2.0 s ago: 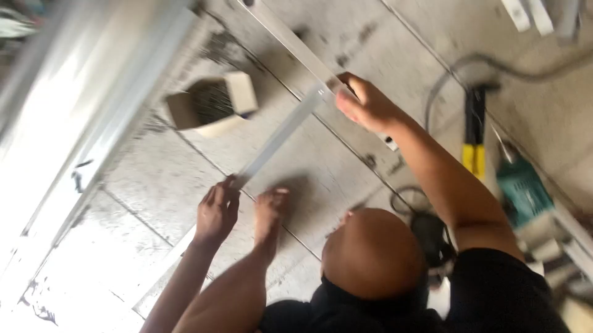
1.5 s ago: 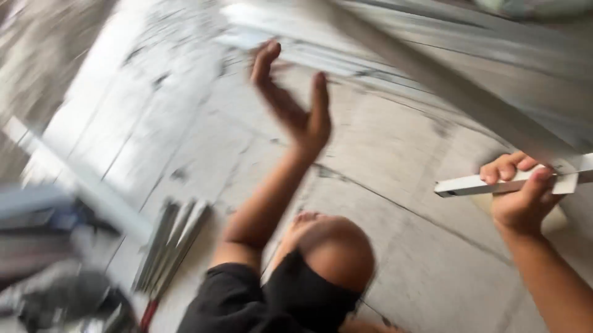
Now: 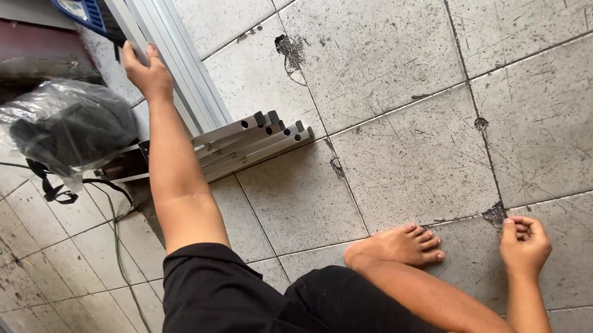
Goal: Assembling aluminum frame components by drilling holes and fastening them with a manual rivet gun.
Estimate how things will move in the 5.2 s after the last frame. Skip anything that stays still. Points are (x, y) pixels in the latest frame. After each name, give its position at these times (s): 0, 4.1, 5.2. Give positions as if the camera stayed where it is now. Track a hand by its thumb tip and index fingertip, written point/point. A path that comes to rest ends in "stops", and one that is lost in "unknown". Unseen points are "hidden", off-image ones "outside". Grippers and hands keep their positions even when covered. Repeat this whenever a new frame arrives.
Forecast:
left hand: (148, 47)/(134, 39) outside outside
right hand: (510, 223)/(513, 221) outside outside

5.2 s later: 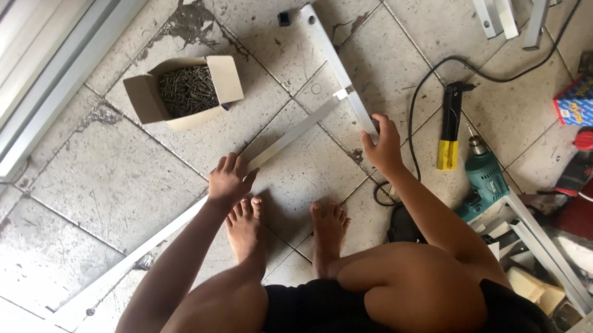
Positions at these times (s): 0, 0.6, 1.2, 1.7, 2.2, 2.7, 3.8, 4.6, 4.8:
long aluminum tube: (199, 207) (209, 204) (222, 193) (222, 229) (240, 233) (239, 198) (276, 205) (270, 212) (284, 208)
short aluminum crossbar with holes: (341, 76) (369, 81) (383, 87) (387, 93) (391, 98) (365, 96) (363, 113) (355, 107) (356, 99)
left hand: (257, 171)/(243, 166) (276, 160)/(270, 145) (273, 149)/(269, 134) (311, 187)/(309, 172) (305, 188)/(303, 178) (279, 192)/(273, 177) (322, 175)/(320, 160) (318, 170)/(320, 154) (322, 165)/(318, 165)
right hand: (363, 133)/(372, 116) (382, 133)/(390, 116) (393, 117)/(398, 100) unknown

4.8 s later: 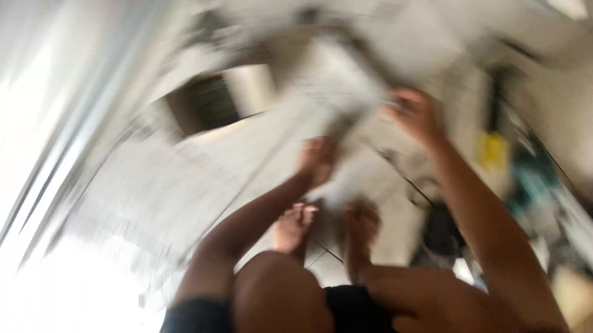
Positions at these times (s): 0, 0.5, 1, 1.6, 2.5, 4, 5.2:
long aluminum tube: (292, 190) (236, 213) (205, 247) (299, 188) stops
short aluminum crossbar with holes: (375, 81) (433, 73) (411, 99) (386, 110) (383, 107) (380, 107) (380, 112)
green electric drill: (532, 180) (532, 180) (532, 180) (532, 180) (559, 218) (418, 175) (405, 174)
left hand: (333, 150)/(329, 149) (350, 136)/(360, 118) (350, 155)/(352, 136) (379, 131)/(395, 114) (377, 131)/(393, 115) (383, 132)/(394, 116) (378, 142)/(397, 115)
right hand: (384, 109)/(393, 93) (435, 78)/(443, 62) (414, 128)/(427, 105) (469, 246)/(478, 238) (530, 239)/(565, 233) (432, 224)/(434, 176) (417, 212)/(403, 172)

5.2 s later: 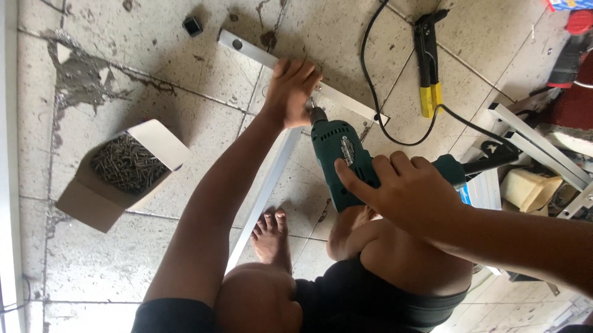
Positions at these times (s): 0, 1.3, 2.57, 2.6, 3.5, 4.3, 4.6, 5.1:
short aluminum crossbar with holes: (304, 79) (309, 82) (318, 70) stops
green electric drill: (345, 162) (354, 148) (444, 124) stops
black rivet gun with yellow grips: (428, 65) (428, 65) (436, 52) (435, 48) (490, 119) (371, 189) (371, 177) (387, 171)
small metal rivet: hidden hidden hidden hidden hidden (296, 161) (305, 152) (319, 148)
left hand: (319, 111)/(323, 74) (312, 109)/(322, 76) (102, 150)/(111, 145) (103, 150)/(111, 145) (122, 155)/(124, 152) (264, 158)/(269, 159) (278, 148)/(277, 153) (310, 139)/(309, 148)
right hand: (376, 189)/(342, 160) (392, 180)/(366, 136) (435, 73)/(449, 58) (426, 71)/(442, 52) (498, 127)/(495, 95) (364, 184)/(374, 204) (367, 176)/(377, 197) (376, 200)/(378, 154)

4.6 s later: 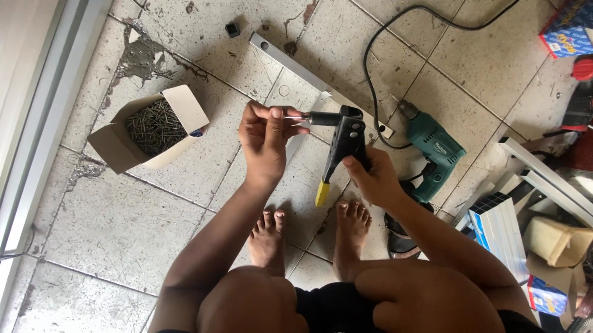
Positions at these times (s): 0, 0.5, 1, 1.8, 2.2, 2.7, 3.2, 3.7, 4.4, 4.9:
black rivet gun with yellow grips: (345, 145) (361, 146) (358, 144) (339, 109) (344, 114) (349, 121) (353, 121) (356, 122) (352, 121) (479, 121)
small metal rivet: (293, 117) (309, 130) hidden hidden hidden hidden hidden hidden hidden hidden
left hand: (272, 109)/(272, 116) (302, 120)/(301, 130) (321, 116)/(313, 113) (329, 123)/(320, 89) (319, 94)/(340, 104) (312, 100)/(340, 111) (316, 95)/(344, 109) (319, 98)/(346, 112) (317, 94)/(345, 107) (432, 170)/(435, 126)
right hand: (346, 157)/(356, 181) (354, 180)/(361, 149) (352, 159)/(359, 151) (345, 133)/(353, 120) (345, 145)/(358, 124) (364, 163)/(374, 151) (360, 158)/(370, 149) (363, 158)/(372, 157) (361, 159)/(366, 157) (482, 168)/(486, 162)

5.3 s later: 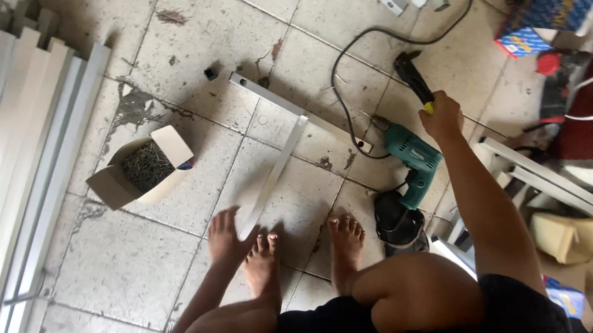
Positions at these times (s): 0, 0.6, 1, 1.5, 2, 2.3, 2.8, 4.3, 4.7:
long aluminum tube: (250, 220) (210, 263) outside outside outside outside outside outside outside
short aluminum crossbar with holes: (300, 113) (252, 111) (98, 170) (18, 315) outside outside outside outside outside
black rivet gun with yellow grips: (417, 83) (390, 89) (390, 89) hidden hidden hidden hidden hidden hidden
left hand: (259, 227)/(239, 208) (212, 265)/(208, 263) outside outside outside outside outside outside outside
right hand: (422, 113)/(435, 98) (275, 135)/(276, 128) (128, 183)/(123, 164) (61, 292)/(92, 291) outside (240, 241)/(249, 238) (256, 237)/(258, 234) (253, 243)/(257, 242) (262, 242)/(264, 242)

